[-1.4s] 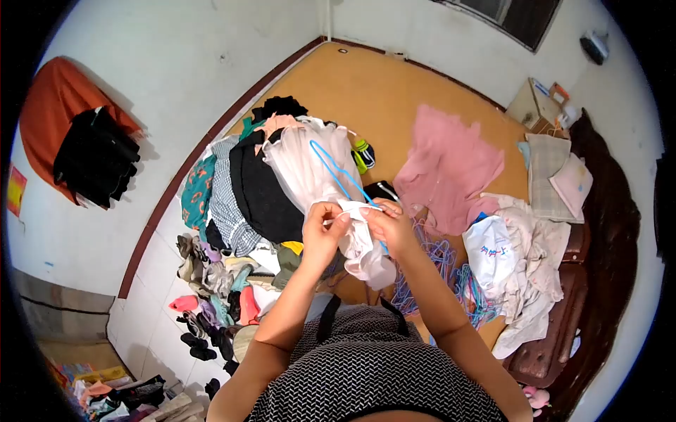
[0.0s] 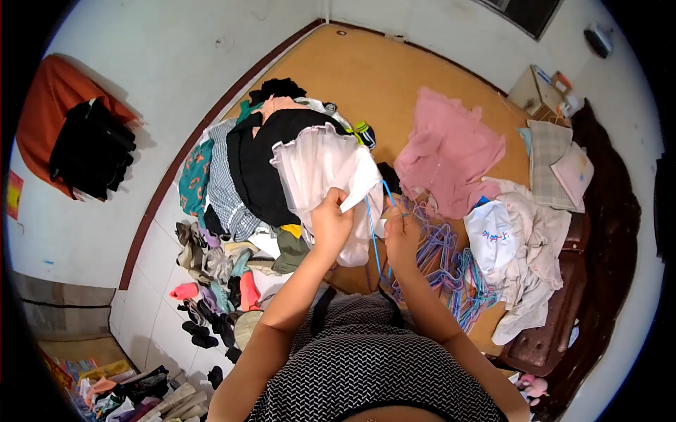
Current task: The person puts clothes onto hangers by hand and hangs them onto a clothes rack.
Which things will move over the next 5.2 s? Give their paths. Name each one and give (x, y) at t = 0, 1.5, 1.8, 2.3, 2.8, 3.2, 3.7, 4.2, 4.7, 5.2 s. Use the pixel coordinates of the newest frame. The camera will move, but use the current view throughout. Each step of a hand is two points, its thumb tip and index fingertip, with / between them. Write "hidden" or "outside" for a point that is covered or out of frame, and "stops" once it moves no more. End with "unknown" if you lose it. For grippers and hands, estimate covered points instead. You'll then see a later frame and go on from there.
pale pink tulle dress: (330, 190) (372, 220) (374, 234) (455, 163) (479, 118) (446, 158) (452, 161) stops
bright blue hanger: (383, 227) (433, 208) hidden hidden hidden hidden hidden hidden hidden hidden
black garment with gray lining: (259, 169) (259, 169) (259, 169) (259, 169) (259, 169) (259, 169) (259, 169) (335, 148) (359, 125) (379, 191)
left hand: (351, 202)/(345, 201) (328, 200)/(329, 200) (327, 219)/(325, 219) (326, 210)/(327, 208) (343, 217)/(342, 215) (334, 232)/(333, 229) (330, 220)/(328, 201) (316, 223)/(318, 217) (327, 181)/(323, 182) (336, 191)/(339, 189)
right hand: (391, 211)/(386, 204) (439, 213)/(427, 207) (451, 259)/(439, 261) (522, 97)/(522, 89) (461, 143)/(458, 129) (412, 213)/(411, 200) (417, 256)/(425, 252) (420, 264)/(424, 262) (438, 278)/(439, 277) (436, 294)/(439, 293)

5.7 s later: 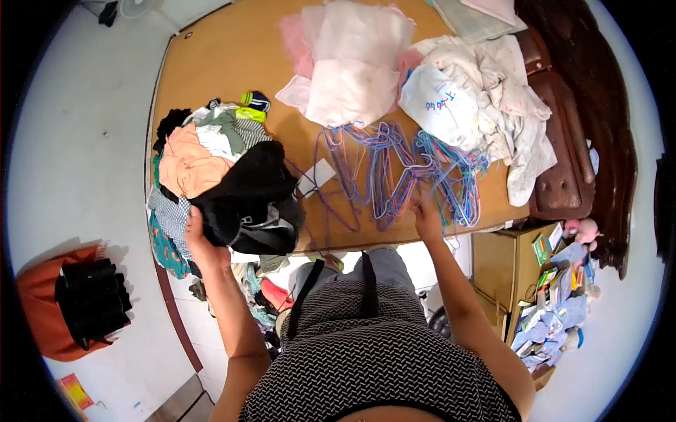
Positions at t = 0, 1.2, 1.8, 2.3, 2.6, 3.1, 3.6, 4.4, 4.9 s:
black garment with gray lining: (251, 200) (263, 236) (254, 222) (261, 215) (262, 213) (247, 134) (280, 137) (210, 226) (211, 219)
light blue hanger: (407, 190) (249, 231) (223, 181) (237, 170) (264, 232) (259, 222) (255, 185) (125, 276) (173, 252)
left hand: (195, 207)/(202, 200) (178, 244)/(191, 237) (205, 239)/(184, 199) (206, 203)/(213, 199) (208, 192)/(210, 185) (227, 223)/(211, 209) (248, 231)/(236, 226) (140, 293)/(142, 290) (182, 260)/(186, 264)
right hand: (414, 205)/(415, 200) (287, 179)/(284, 171) (228, 205)/(234, 191) (251, 175)/(251, 164) (287, 229)/(289, 226) (259, 142)/(271, 159) (264, 112)/(268, 115) (312, 174)/(308, 167) (345, 135)/(342, 132)

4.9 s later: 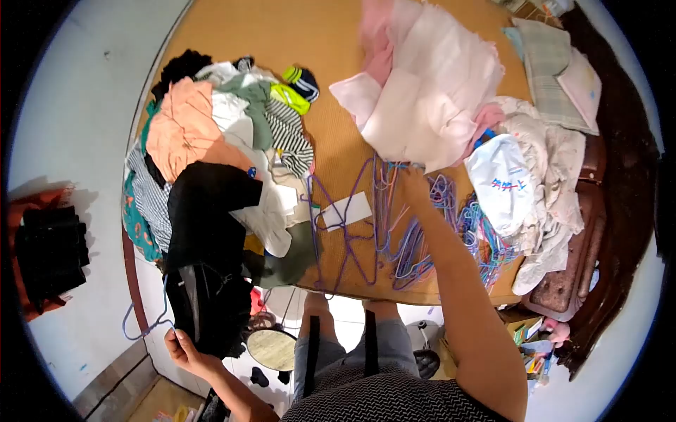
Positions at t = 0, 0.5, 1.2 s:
pale pink tulle dress: (431, 90) (426, 80) (226, 358)
black garment with gray lining: (211, 253) (211, 251) (154, 393)
light blue hanger: (161, 311) (172, 301) (128, 402)
pink shirt on hanger: (376, 42) (322, 41) hidden
left hand: (177, 330)/(181, 331) (183, 320)/(184, 319) (142, 413)/(144, 410)
right hand: (403, 181)/(401, 175) (406, 162)/(402, 159) unknown

